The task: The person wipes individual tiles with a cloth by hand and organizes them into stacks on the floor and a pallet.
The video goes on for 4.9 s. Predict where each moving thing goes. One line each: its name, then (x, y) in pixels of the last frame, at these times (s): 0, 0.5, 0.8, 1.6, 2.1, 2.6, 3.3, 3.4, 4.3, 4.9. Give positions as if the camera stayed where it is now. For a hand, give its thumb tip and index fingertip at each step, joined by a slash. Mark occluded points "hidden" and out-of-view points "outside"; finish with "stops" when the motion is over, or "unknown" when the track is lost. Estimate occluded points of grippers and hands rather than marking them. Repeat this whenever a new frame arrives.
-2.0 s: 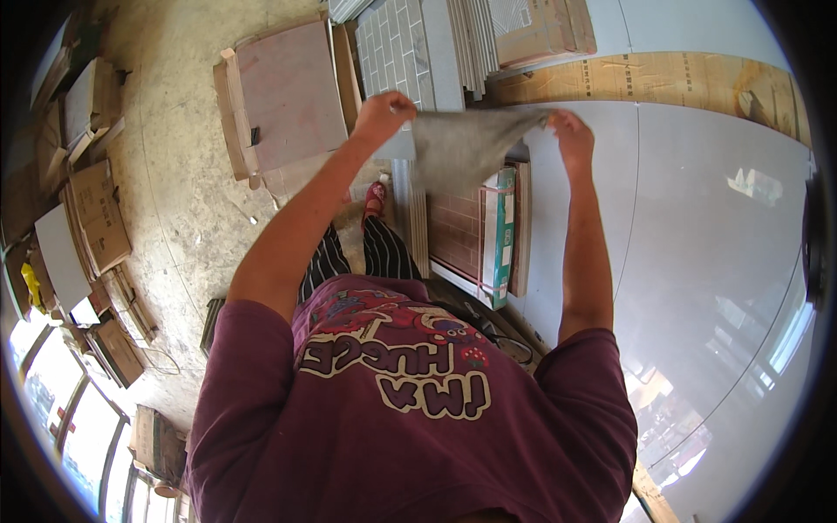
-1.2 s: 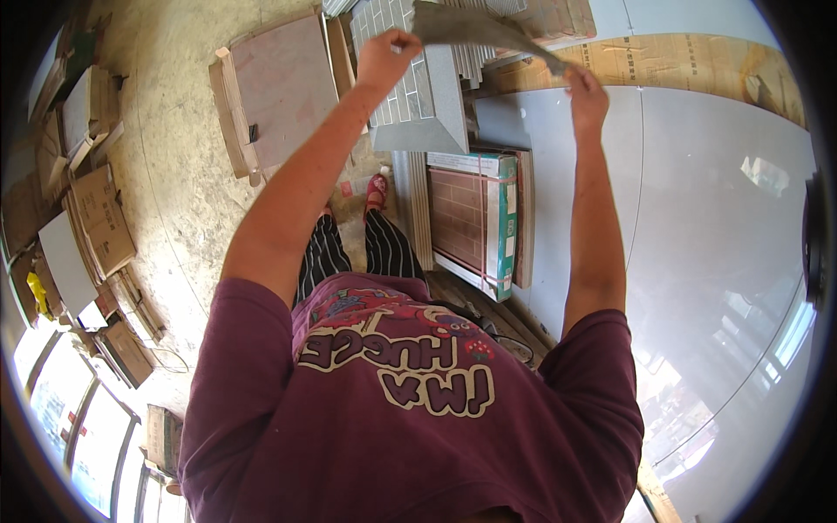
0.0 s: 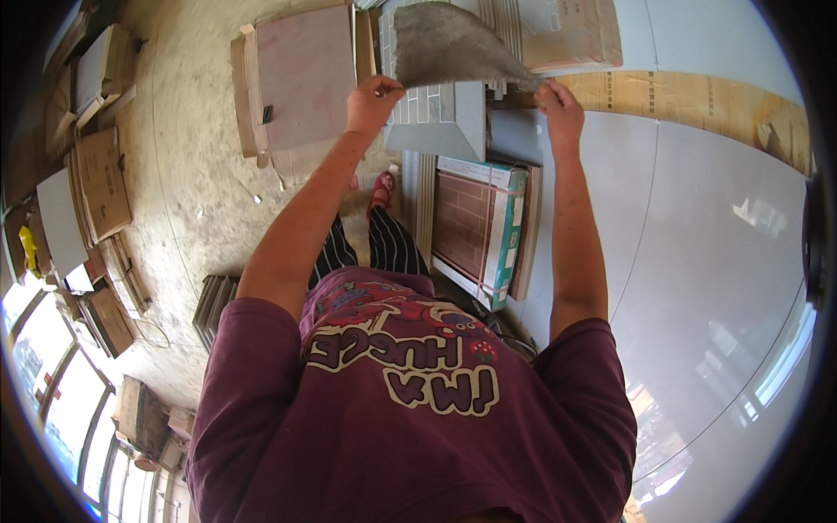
gray-brown cleaning cloth: (451, 50) (445, 193) (444, 139) (445, 161) (460, 92) (486, 67) (483, 126) (497, 105) (460, 143) (360, 118)
left hand: (399, 93)/(397, 90) (399, 185)/(398, 182) (380, 125)/(379, 121) (403, 188)/(402, 184) (396, 83)/(395, 79) (438, 111)/(436, 109) (430, 116)/(428, 111) (438, 81)/(437, 76) (438, 189)/(436, 183) (420, 105)/(420, 94)
right hand: (545, 90)/(542, 82) (514, 165)/(511, 162) (509, 98)/(508, 95) (500, 154)/(500, 153) (535, 74)/(531, 72) (553, 120)/(552, 119) (571, 112)/(568, 109) (588, 84)/(584, 80) (456, 190)/(455, 178) (431, 105)/(429, 90)

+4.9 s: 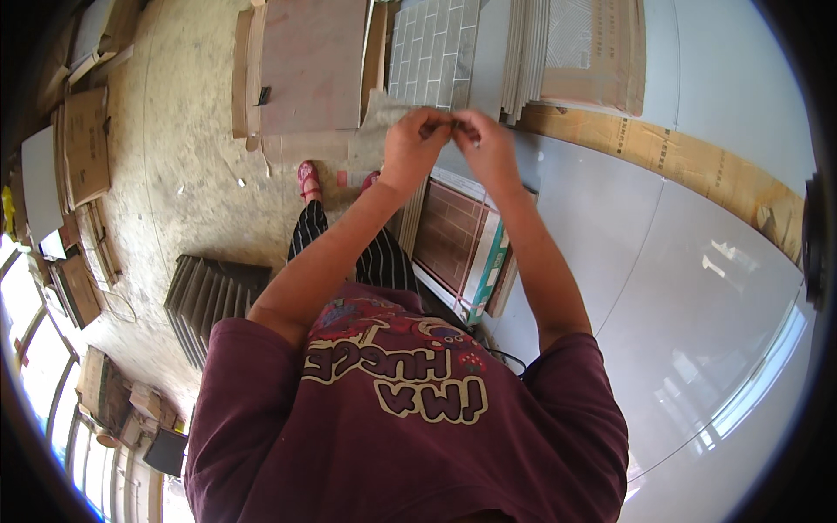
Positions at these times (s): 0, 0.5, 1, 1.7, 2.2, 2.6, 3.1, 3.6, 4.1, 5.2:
gray-brown cleaning cloth: (377, 131) (452, 61) (448, 137) (454, 62) (437, 143) (464, 19) (415, 94) (434, 113) (456, 22) (446, 20)
left hand: (444, 129)/(445, 116) (465, 141)/(459, 109) (455, 143)/(443, 118) (450, 157)/(439, 128) (441, 159)/(428, 131) (434, 174)/(424, 145) (417, 180)/(408, 156) (397, 207)/(390, 183) (389, 210)/(382, 188) (381, 225)/(375, 208)
right hand: (455, 130)/(456, 115) (472, 107)/(472, 100) (455, 122)/(454, 118) (474, 102)/(472, 95) (444, 127)/(441, 125) (482, 39)/(482, 35) (448, 108)/(446, 107) (458, 69)/(456, 66) (469, 50)/(469, 47) (454, 36)/(456, 33)

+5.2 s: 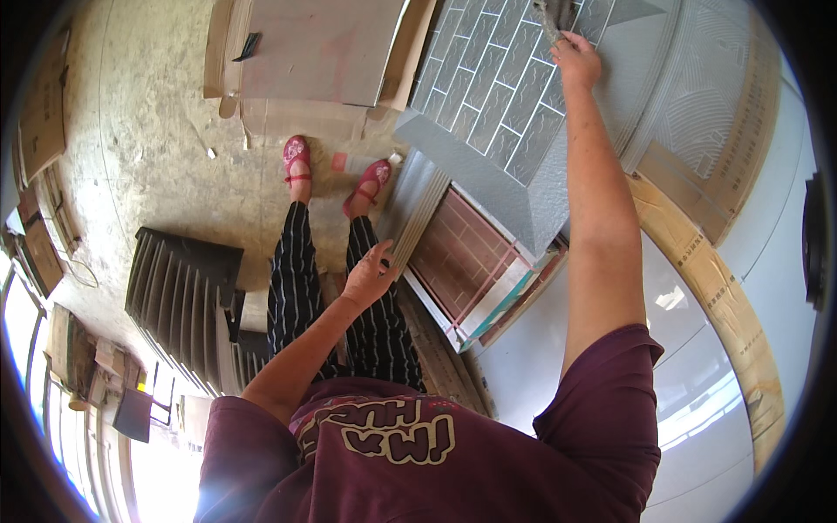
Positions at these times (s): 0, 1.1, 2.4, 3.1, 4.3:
gray-brown cleaning cloth: (553, 13) (520, 12) (511, 16) (445, 194) (472, 183)
left hand: (395, 269)/(390, 241) (390, 277)/(385, 250) (387, 280)/(382, 254) (388, 278)/(382, 249) (386, 293)/(384, 264)
right hand: (557, 39)/(558, 34) (535, 22)/(535, 17) (519, 19)/(518, 16) (480, 182)/(474, 180) (517, 214)/(515, 207)

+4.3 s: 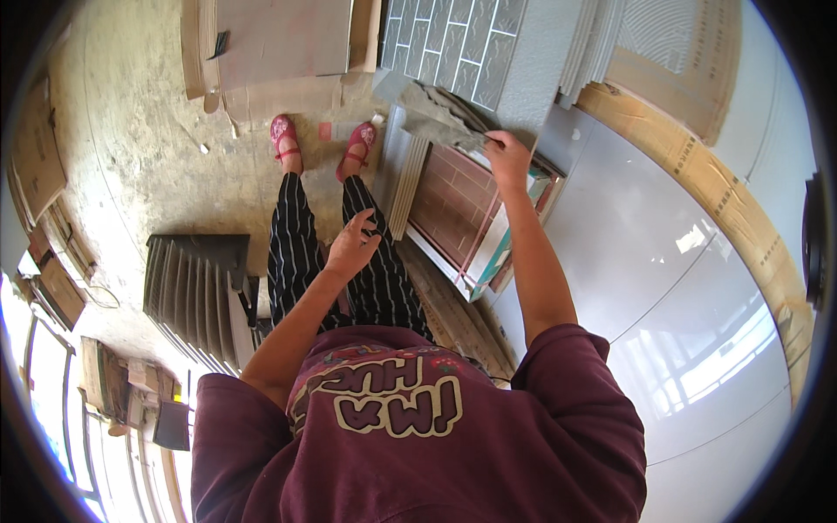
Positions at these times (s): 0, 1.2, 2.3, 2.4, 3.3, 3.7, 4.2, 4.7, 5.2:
gray-brown cleaning cloth: (442, 118) (484, 183) (269, 380) (252, 388) (198, 414) (179, 421) (155, 411) (141, 405) (138, 408)
left hand: (377, 238)/(371, 210) (255, 270)/(243, 255) (289, 374)/(245, 364) (271, 379)/(237, 366) (205, 407)/(192, 401) (184, 411)/(175, 405) (156, 411)/(150, 410) (142, 405)/(136, 403) (137, 408)/(134, 406)
right hand: (493, 140)/(490, 134) (538, 198)/(537, 189) (283, 384)/(267, 385) (262, 400)/(248, 403) (195, 425)/(185, 425) (171, 432)/(163, 431) outside outside outside

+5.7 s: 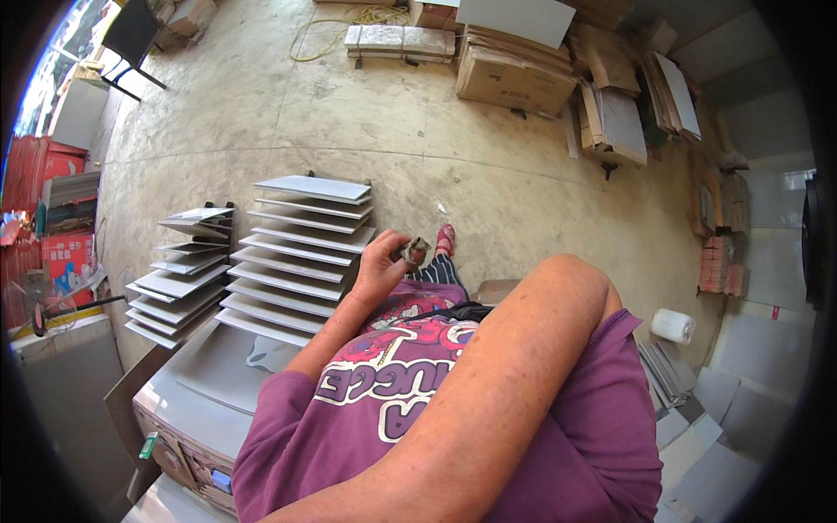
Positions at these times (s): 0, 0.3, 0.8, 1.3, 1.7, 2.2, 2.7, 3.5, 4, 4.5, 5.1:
gray-brown cleaning cloth: (415, 251) (438, 217) (475, 191) (470, 172) (460, 170) (465, 170) (469, 173) (476, 173) (485, 169) (476, 135) (439, 90)
left hand: (416, 254)/(412, 245) (441, 219)/(436, 210) (476, 191)/(471, 183) (468, 175)/(464, 167) (458, 171)/(455, 160) (465, 171)/(459, 163) (469, 175)/(464, 167) (477, 174)/(470, 166) (485, 170)/(480, 160) (477, 138)/(471, 127) unknown
right hand: outside outside (656, 486)/(621, 488) (663, 470)/(620, 461) (679, 461)/(636, 469) (697, 435)/(661, 442) (705, 421)/(678, 440) (721, 408)/(697, 420) (746, 353)/(715, 361) (732, 215)/(695, 234) outside

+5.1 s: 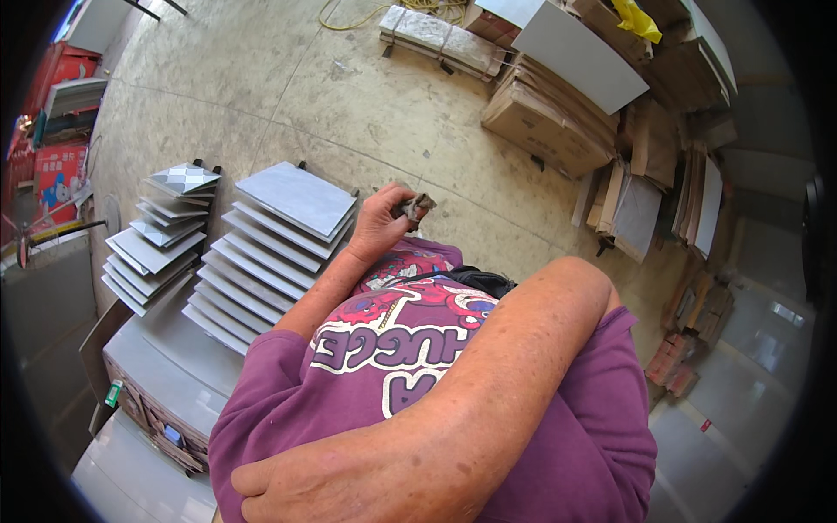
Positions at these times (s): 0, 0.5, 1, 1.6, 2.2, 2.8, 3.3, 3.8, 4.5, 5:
gray-brown cleaning cloth: (431, 214) (417, 155) (452, 112) (466, 89) (452, 80) (449, 81) (455, 80) (446, 69) (472, 86) (532, 82)
right hand: outside outside/(313, 486) (762, 271)/(688, 273) (793, 152)/(735, 144) (781, 133)/(680, 103) (782, 127)/(683, 112) (795, 143)/(686, 123) (556, 22)/outside (493, 83)/(491, 81) (575, 106)/(575, 104)

